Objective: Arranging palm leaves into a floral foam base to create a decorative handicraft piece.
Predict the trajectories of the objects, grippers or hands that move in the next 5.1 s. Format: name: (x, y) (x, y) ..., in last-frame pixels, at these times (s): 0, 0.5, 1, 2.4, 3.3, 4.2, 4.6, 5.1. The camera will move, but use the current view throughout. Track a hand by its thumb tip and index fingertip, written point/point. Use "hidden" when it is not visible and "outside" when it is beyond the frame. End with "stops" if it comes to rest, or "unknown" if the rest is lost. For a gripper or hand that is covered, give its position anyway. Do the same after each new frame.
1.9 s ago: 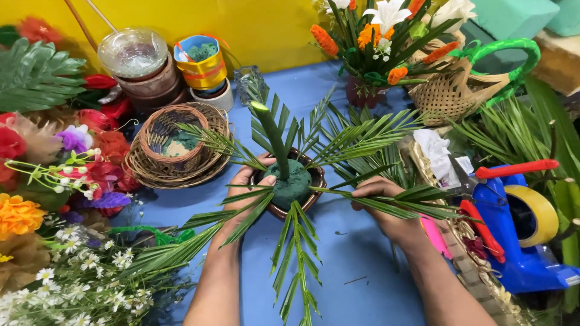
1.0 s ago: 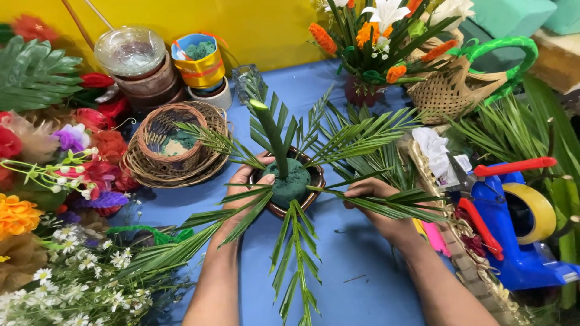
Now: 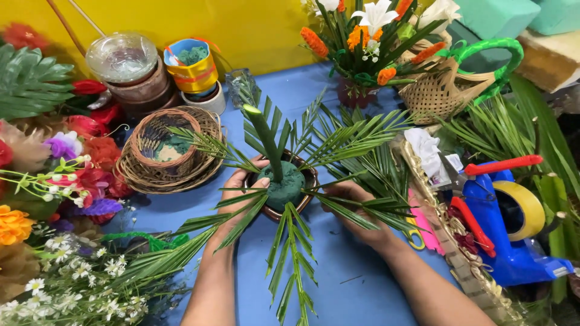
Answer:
full light green palm frond: (355, 141) (361, 141) (388, 132) (372, 142) (367, 142) (363, 143) (362, 142) (358, 143)
right hand: (329, 204)/(325, 190) (336, 162)/(332, 151) (350, 145)/(346, 144) (342, 154)/(339, 154) (342, 154)/(339, 155) (339, 154)/(336, 155) (338, 152)/(334, 153) (333, 157)/(330, 156)

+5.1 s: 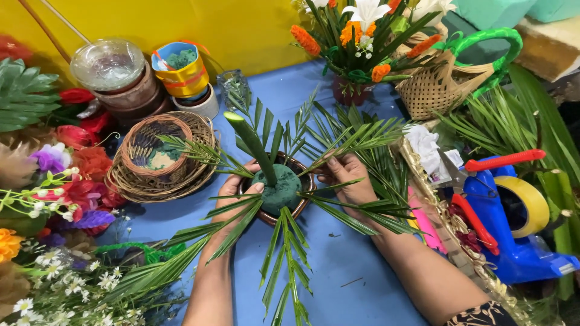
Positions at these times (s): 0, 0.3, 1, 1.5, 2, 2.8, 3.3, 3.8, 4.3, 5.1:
long palm frond with dense tip: (192, 242) (192, 242) (192, 242) (192, 242) (192, 242) (192, 242) (192, 242) (192, 242) (192, 242) (180, 231)
left hand: (265, 185)/(261, 167) (264, 184)/(261, 166) (264, 183)/(261, 167) (265, 182)/(263, 165) (264, 180)/(263, 164) (257, 177)/(254, 158) (258, 176)/(254, 158) (258, 178)/(249, 169) (239, 179)/(247, 176) (236, 207)/(242, 207)
right hand: (329, 157)/(326, 157) (328, 156)/(324, 157) (318, 159)/(317, 162) (318, 162)/(316, 162) (319, 161)/(316, 162) (318, 162)/(315, 160) (310, 172)/(307, 162) (297, 182)/(294, 167) (291, 181)/(286, 165) (292, 183)/(286, 170)

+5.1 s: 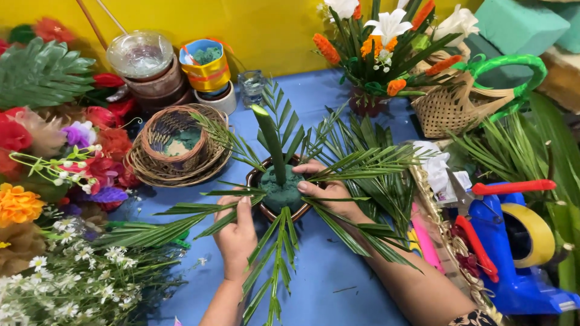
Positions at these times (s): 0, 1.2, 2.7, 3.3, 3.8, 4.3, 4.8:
long palm frond with dense tip: (188, 216) (173, 210) (184, 203) (187, 202) (187, 200) (190, 191) (190, 191)
left hand: (242, 201)/(248, 201) (220, 199)/(223, 200) (226, 197)/(227, 197) (232, 194)/(236, 194) (233, 196)/(235, 199) (249, 198)/(242, 190) (255, 199)/(243, 187)
right hand: (299, 184)/(295, 171) (301, 182)/(296, 170) (299, 184)/(296, 169) (300, 183)/(297, 169) (302, 183)/(299, 167) (308, 182)/(303, 165) (306, 190)/(313, 167)

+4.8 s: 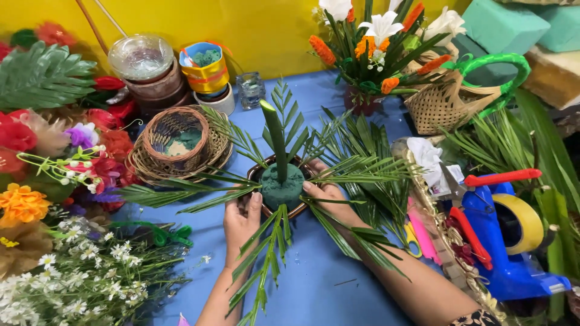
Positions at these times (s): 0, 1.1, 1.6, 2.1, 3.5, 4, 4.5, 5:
small dark palm frond: (326, 135) (327, 138) (328, 136) (340, 136) (335, 135) (334, 137) (333, 138) (338, 134)
left hand: (255, 197)/(243, 186) (275, 190)/(247, 169) (271, 190)/(244, 168) (273, 191)/(247, 168) stops
right hand: (304, 187)/(311, 165) (317, 160)/(314, 153) (312, 155)/(313, 153) (334, 139)/(338, 144) (324, 146)/(325, 148) (319, 149)/(321, 152) (315, 151)/(314, 151) (324, 146)/(321, 150)

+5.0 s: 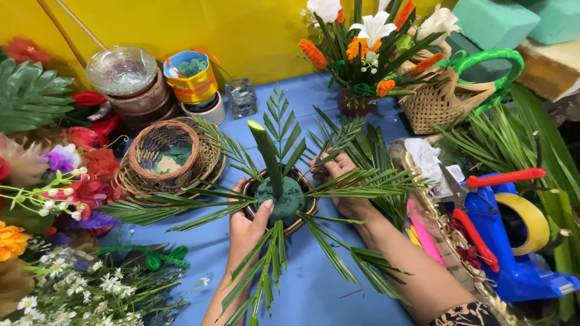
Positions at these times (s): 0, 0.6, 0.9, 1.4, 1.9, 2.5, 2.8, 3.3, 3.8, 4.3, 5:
small dark palm frond: (336, 141) (337, 142) (335, 143) (336, 143) (330, 145) (324, 150) (324, 152) (332, 151) (333, 150) (336, 148) (328, 148)
right hand: (321, 153)/(318, 157) (313, 159)/(315, 162) (314, 161)/(315, 165) (311, 167)/(313, 170) (315, 171)/(313, 164) (317, 165)/(316, 163) (315, 165)/(314, 163) (314, 166)/(314, 161) (314, 165)/(315, 160) (315, 159)/(316, 160) (316, 157)/(317, 158)

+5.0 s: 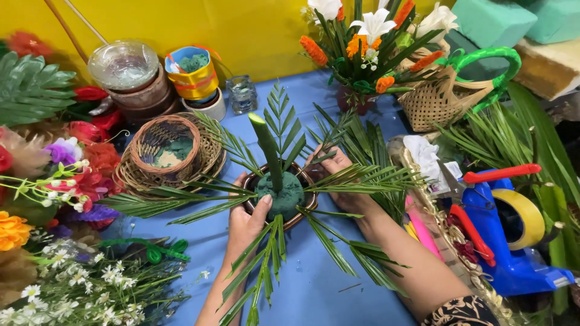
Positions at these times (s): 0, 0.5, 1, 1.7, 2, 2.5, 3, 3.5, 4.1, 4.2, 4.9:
brown pot with floral foam and green stalk: (280, 195) (280, 196) (280, 196) (280, 196) (280, 196) (280, 195) (282, 205) (285, 215) (285, 222) stops
small dark palm frond: (330, 139) (328, 144) (332, 141) (328, 144) (324, 144) (334, 153) stops
left hand: (271, 197)/(246, 175) (267, 197)/(244, 175) (270, 196)/(245, 174) (268, 196)/(244, 174) (271, 196)/(246, 174) (272, 197)/(247, 175) (274, 201)/(253, 175) (274, 211)/(260, 180) (269, 217)/(264, 188) stops
right hand: (316, 153)/(317, 155) (311, 158)/(306, 160) (322, 150)/(321, 152) (313, 157)/(313, 160) (313, 157)/(314, 161) (313, 166)/(314, 162) (308, 173)/(303, 162) (304, 176)/(296, 171) (302, 177)/(290, 176) (302, 175)/(289, 175) (300, 172)/(286, 170)

